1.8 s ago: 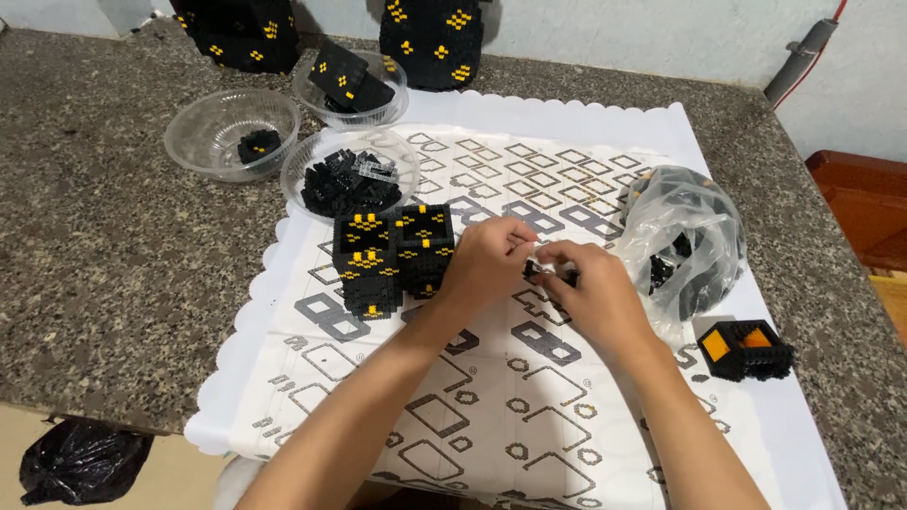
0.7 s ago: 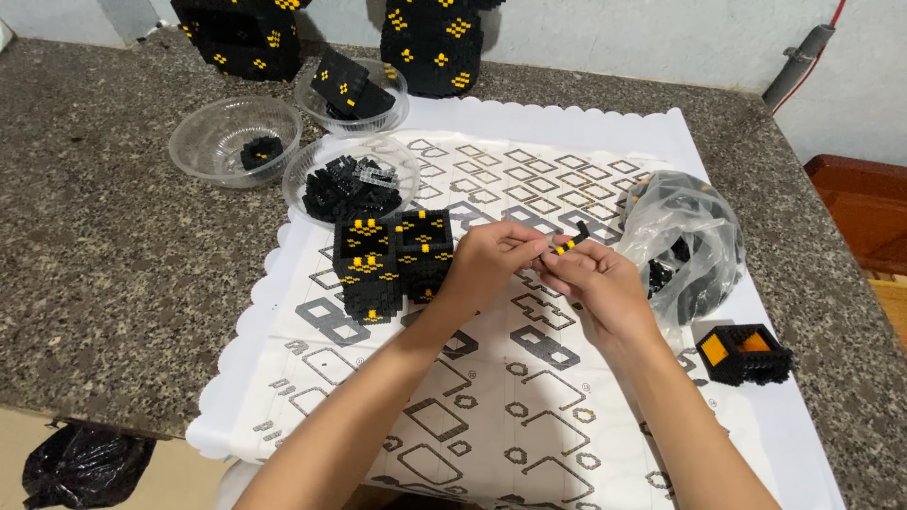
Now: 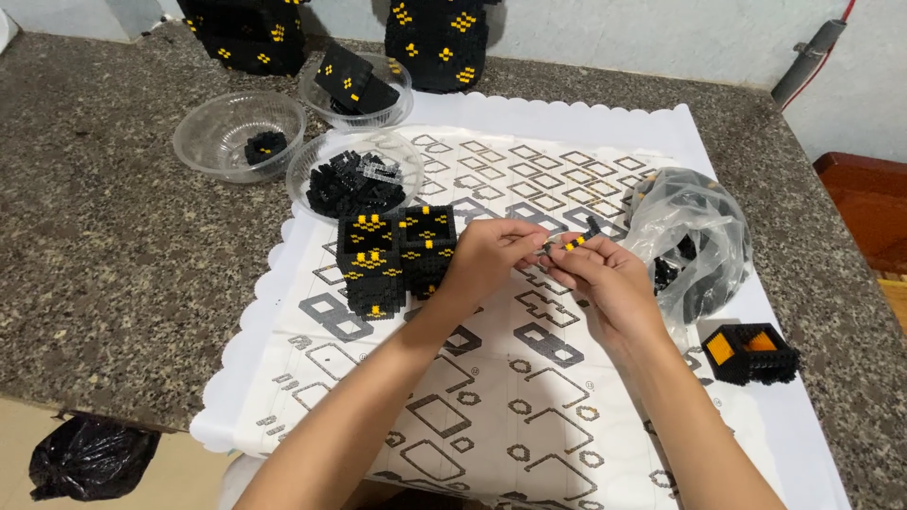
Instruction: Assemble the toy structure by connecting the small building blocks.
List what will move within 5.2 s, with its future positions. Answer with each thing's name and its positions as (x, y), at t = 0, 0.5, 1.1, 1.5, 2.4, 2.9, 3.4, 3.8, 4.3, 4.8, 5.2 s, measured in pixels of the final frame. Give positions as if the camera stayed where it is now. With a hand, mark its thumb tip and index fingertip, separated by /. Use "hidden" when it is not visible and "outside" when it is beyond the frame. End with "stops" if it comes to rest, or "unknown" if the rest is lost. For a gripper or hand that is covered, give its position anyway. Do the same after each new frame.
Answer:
small black and yellow block strip: (572, 245) (573, 246) (572, 246) (571, 248) (565, 246) (533, 275) (539, 271) (539, 272) (542, 273) (547, 279) (564, 277)
small white block tool: hidden hidden hidden hidden hidden hidden (538, 236) (549, 222) (538, 244) (547, 256) (553, 263)
left hand: (542, 239)/(543, 235) (545, 240)/(545, 234) (545, 241)/(544, 234) (544, 242)/(543, 238) (538, 247)/(538, 242) (501, 232)/(503, 221) (529, 231)/(526, 230) (540, 227)/(534, 237) (533, 251)/(524, 256) (556, 244)/(553, 255) (554, 274)/(548, 271)
right hand: (554, 255)/(563, 243) (556, 254)/(564, 244) (556, 257)/(564, 244) (555, 259)/(563, 246) (559, 260)/(584, 226) (551, 275)/(548, 251) (560, 288)/(556, 269) (559, 290)/(555, 271) (564, 290)/(558, 271) (568, 292)/(561, 268) (585, 295)/(570, 261)

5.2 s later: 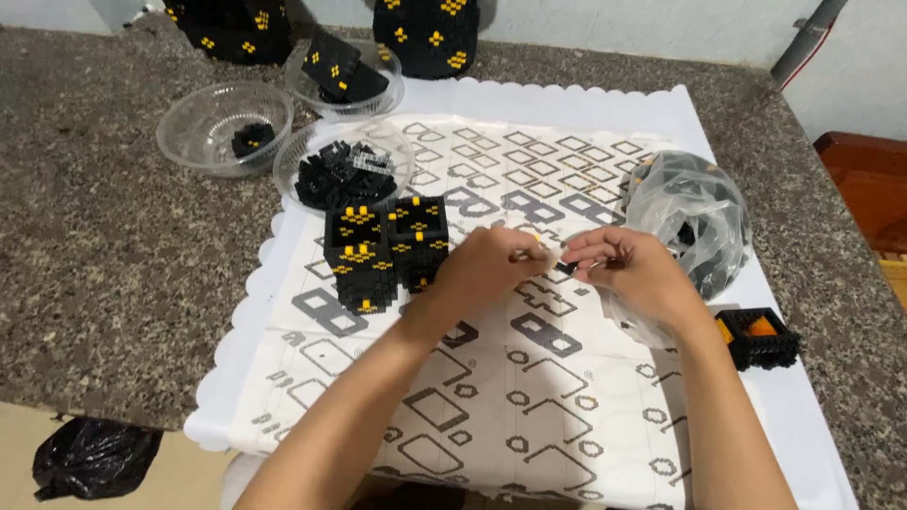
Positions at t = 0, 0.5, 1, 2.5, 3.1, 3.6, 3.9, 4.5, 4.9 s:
small white block tool: (550, 252) (549, 215) (529, 236) (542, 228) (545, 225) (523, 220) (516, 227) hidden hidden
left hand: (551, 263)/(546, 261) (543, 220)/(537, 227) (533, 243)/(519, 260) (545, 233)/(531, 250) (545, 228)/(532, 252) (522, 223)/(518, 227) (515, 233)/(519, 224) (542, 236)/(523, 233) (549, 244)/(557, 212)

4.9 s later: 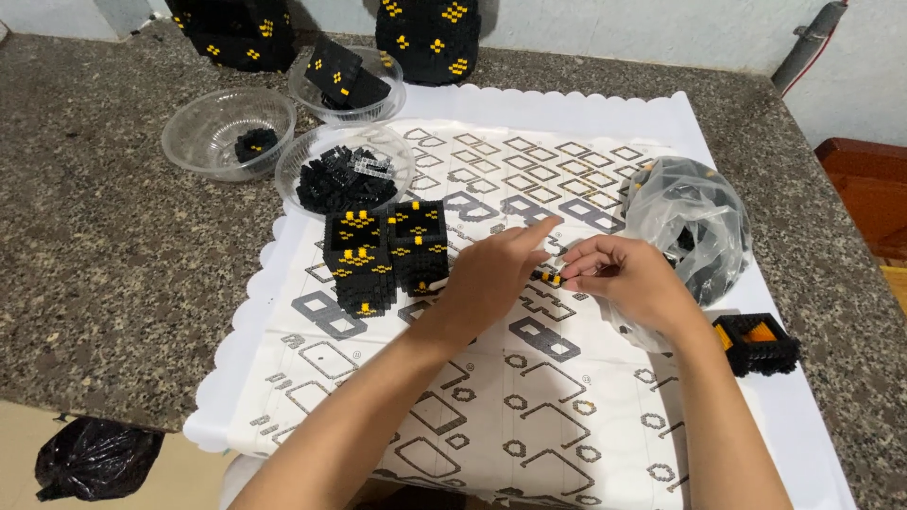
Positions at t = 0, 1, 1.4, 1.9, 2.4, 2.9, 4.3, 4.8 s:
clear plastic bag of black blocks: (687, 228) (687, 228) (687, 228) (687, 228) (672, 248) (671, 248) (663, 237) (663, 237)
left hand: (548, 251)/(556, 218) (542, 245)/(542, 211) (545, 259)/(555, 231) (501, 251)/(523, 224) (538, 282)/(531, 270) (537, 283)/(540, 262) (533, 289)/(548, 260) (548, 249)/(558, 233)
right hand: (572, 292)/(562, 270) (574, 293)/(564, 271) (577, 293)/(563, 269) (623, 250)/(616, 221) (712, 265)/(684, 235) (713, 278)/(686, 247) (654, 221)/(660, 215) (571, 244)/(582, 228)

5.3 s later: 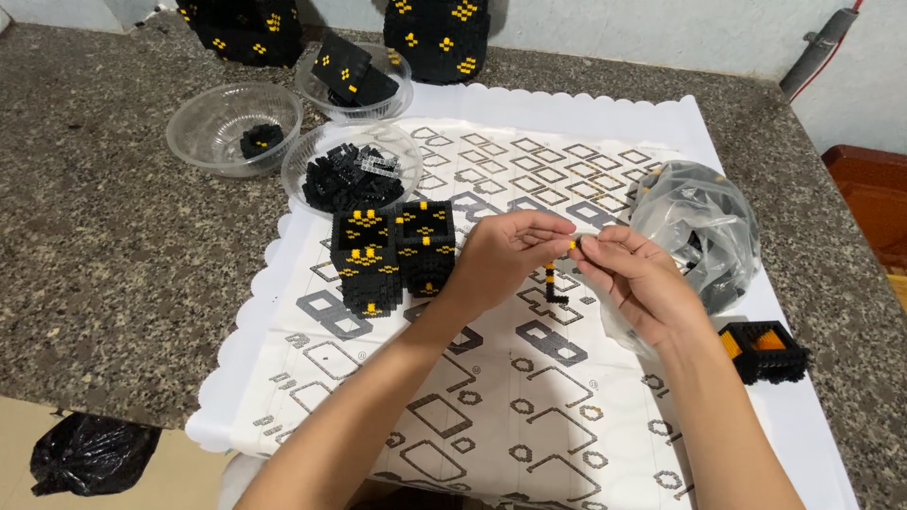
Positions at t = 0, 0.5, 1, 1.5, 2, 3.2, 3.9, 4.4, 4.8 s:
small black and yellow block strip: (551, 275) (552, 276) (550, 277) (552, 282) (556, 264) (562, 273) (550, 281) (540, 288) (539, 290)
small white block tool: hidden hidden hidden hidden hidden (565, 255) (565, 252) (553, 233) (558, 240)
left hand: (571, 245)/(572, 228) (570, 247)/(571, 233) (570, 245)/(568, 235) (569, 253)/(567, 240) (545, 251)/(539, 236) (554, 257)/(551, 266) (560, 256)/(554, 264) (556, 234)/(541, 252) (561, 240)/(544, 258)
right hand: (588, 244)/(597, 238) (586, 245)/(592, 239) (584, 246)/(589, 240) (581, 249)/(587, 243) (571, 268)/(574, 238) (563, 294)/(566, 242) (560, 299)/(566, 241) (538, 307)/(551, 243) (541, 308)/(550, 244)

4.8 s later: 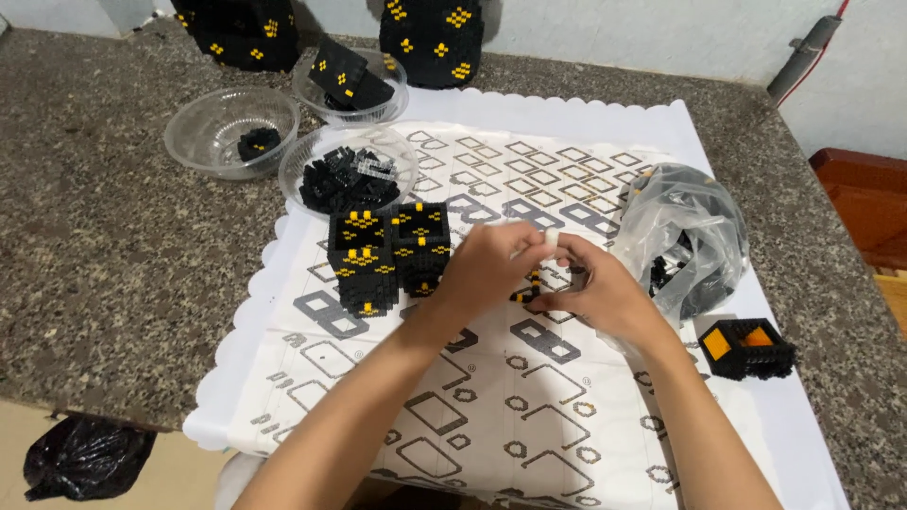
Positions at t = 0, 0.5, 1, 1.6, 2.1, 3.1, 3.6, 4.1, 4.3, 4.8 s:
small white block tool: (550, 239) (554, 239) (547, 225) (536, 231) (535, 232) (521, 235) stops
clear plastic bag of black blocks: (683, 241) (683, 241) (683, 241) (683, 241) (683, 241) (662, 254) (662, 247) (671, 237) stops
left hand: (553, 240)/(537, 257) (555, 241)/(543, 256) (545, 233)/(545, 239) (532, 233)/(527, 246) (540, 235)/(516, 251) (525, 243)/(521, 233) (536, 239)/(527, 225) stops
right hand: (534, 306)/(542, 243) (535, 307)/(546, 245) (532, 297)/(549, 246) (544, 301)/(540, 254) (541, 302)/(542, 256) (685, 217)/(680, 225) (673, 236)/(676, 200) (676, 253)/(677, 187) (673, 244)/(702, 179) (655, 236)/(682, 185)

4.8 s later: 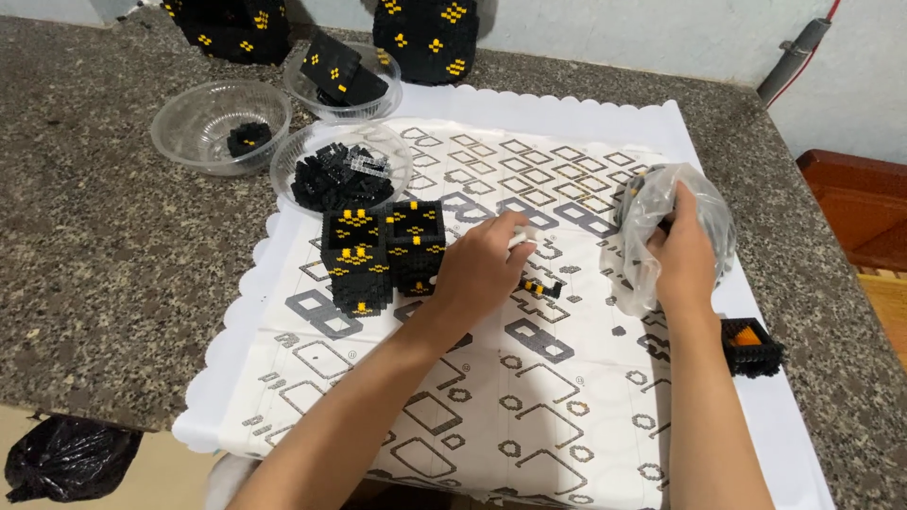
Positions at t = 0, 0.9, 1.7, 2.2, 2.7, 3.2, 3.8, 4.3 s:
small black and yellow block strip: (537, 288) (539, 287) (541, 287) (540, 272) (542, 276) (544, 265) (560, 250) (564, 249)
left hand: (532, 236)/(524, 222) (524, 259)/(510, 233) (545, 243)/(538, 238) (529, 234)/(531, 233) (529, 240)/(524, 249) (528, 239)/(527, 241) (532, 225)/(533, 219) (539, 221)/(539, 217)
right hand: (650, 236)/(678, 186) (713, 197)/(712, 194) (538, 262)/(546, 225) (515, 286)/(527, 247) (525, 287)/(533, 247) (519, 277)/(564, 213) (536, 262)/(540, 246) (537, 253)/(538, 245)

